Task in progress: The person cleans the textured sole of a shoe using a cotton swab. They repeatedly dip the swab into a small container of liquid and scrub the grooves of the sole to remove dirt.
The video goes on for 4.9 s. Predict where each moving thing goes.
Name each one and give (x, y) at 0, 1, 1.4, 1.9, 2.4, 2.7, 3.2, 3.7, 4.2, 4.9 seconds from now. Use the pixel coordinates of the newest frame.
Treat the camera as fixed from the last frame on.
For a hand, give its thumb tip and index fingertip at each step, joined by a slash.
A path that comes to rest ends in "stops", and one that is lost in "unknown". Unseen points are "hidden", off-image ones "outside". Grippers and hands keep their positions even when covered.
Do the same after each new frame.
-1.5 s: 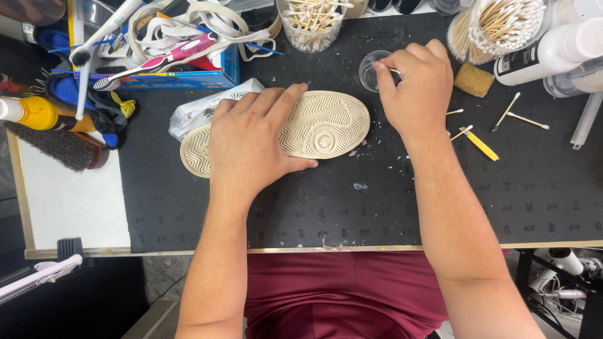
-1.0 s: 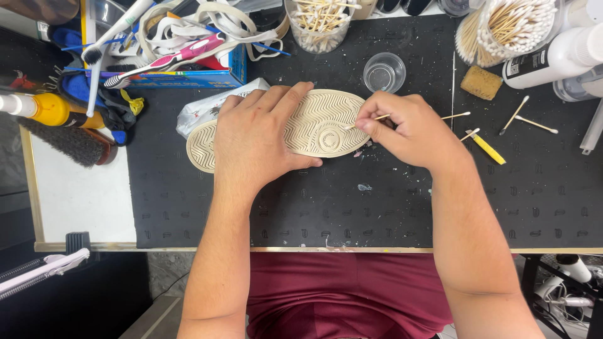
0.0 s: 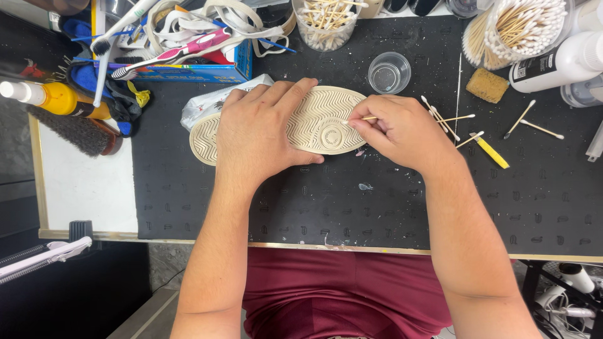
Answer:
shoe with cream textured sole: (281, 125) (281, 127) (280, 126) (283, 125) (282, 126) (282, 126) (283, 127) (282, 127) (277, 141) (265, 139)
wooden cotton swab: (367, 119) (372, 123) (367, 120) (368, 121) (371, 126) (373, 126) (370, 121) (370, 121) (423, 93) (430, 62)
left hand: (317, 168)/(313, 79) (316, 166)/(311, 79) (316, 167)/(312, 79) (317, 166)/(312, 78) (316, 167)/(311, 79) (317, 167)/(312, 80) (317, 168)/(312, 79) (317, 168)/(311, 80) (306, 176)/(305, 94) (298, 171)/(286, 91)
right hand: (355, 128)/(358, 120) (359, 130)/(362, 125) (357, 129)/(358, 122) (355, 129)/(359, 122) (360, 132)/(363, 126) (361, 131)/(364, 126) (359, 128)/(363, 121) (360, 130)/(362, 123) (405, 92)/(410, 92) (424, 57)/(424, 60)

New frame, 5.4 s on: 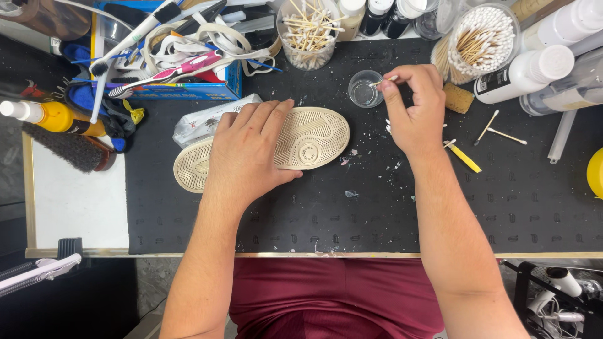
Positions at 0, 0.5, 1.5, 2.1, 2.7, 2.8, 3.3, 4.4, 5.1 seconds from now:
wooden cotton swab: (384, 81) (376, 84) (352, 142) (353, 136) (360, 138) (356, 133) (348, 150) stops
left hand: (297, 180)/(288, 99) (315, 181)/(299, 98) (312, 174)/(302, 97) (323, 175)/(306, 91) (316, 177)/(299, 97) (318, 175)/(300, 96) (315, 180)/(300, 100) stops
right hand: (384, 83)/(387, 82) (371, 87)/(374, 85) (342, 150)/(339, 140) (345, 142)/(347, 137) (355, 142)/(359, 140) (350, 137)/(353, 133) (340, 151)/(341, 144) (333, 153)/(336, 150) (334, 152)/(337, 149)

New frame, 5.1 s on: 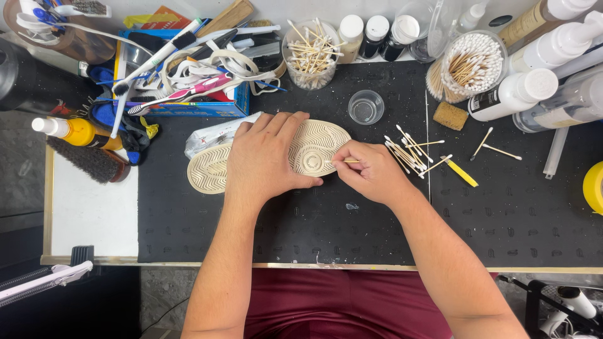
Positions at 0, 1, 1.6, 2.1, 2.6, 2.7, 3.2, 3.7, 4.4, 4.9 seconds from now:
shoe with cream textured sole: (271, 156) (271, 158) (268, 161) (270, 170) (266, 158) (267, 157) (264, 155) stops
wooden cotton swab: (347, 161) (347, 155) (401, 117) (403, 105) (372, 101) (372, 101) (350, 150) (346, 154) stops
left hand: (316, 188)/(303, 113) (316, 188)/(304, 114) (309, 197)/(293, 117) (305, 209)/(301, 128) (310, 190)/(301, 114) (312, 188)/(299, 110) (314, 188)/(294, 108) stops
right hand: (336, 162)/(339, 159) (335, 159)/(338, 154) (391, 113)/(393, 111) (395, 104)/(397, 103) (368, 102)/(372, 102) (366, 101)/(369, 99) (340, 150)/(339, 146) (336, 157)/(335, 153) stops

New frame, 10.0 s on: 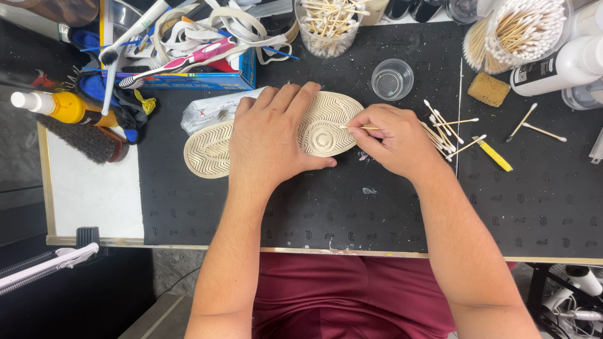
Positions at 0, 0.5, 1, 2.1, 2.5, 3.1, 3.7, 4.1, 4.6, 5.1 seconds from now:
wooden cotton swab: (363, 128) (362, 129) (372, 132) (401, 78) (391, 75) (370, 137) stops
right hand: (353, 133)/(355, 127) (353, 133)/(354, 127) (361, 137)/(363, 131) (401, 82)/(402, 87) (393, 81)/(395, 83) (359, 141)/(358, 133) (357, 138)/(359, 134) (355, 141)/(359, 138) stops

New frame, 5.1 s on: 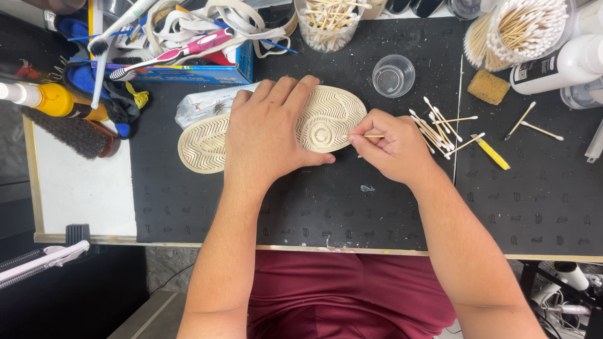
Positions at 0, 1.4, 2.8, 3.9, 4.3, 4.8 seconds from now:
shoe with cream textured sole: (272, 129) (273, 144) (280, 127) (278, 123) stops
wooden cotton swab: hidden hidden (404, 71) (371, 134) (365, 133) (365, 132)
left hand: (327, 165)/(311, 77) (316, 176)/(315, 98) (322, 168)/(326, 83) stops
right hand: (353, 135)/(359, 134) (363, 13)/outside (408, 73)/(412, 73) (365, 142)/(365, 136) (359, 140)/(359, 135) (359, 139)/(359, 133)

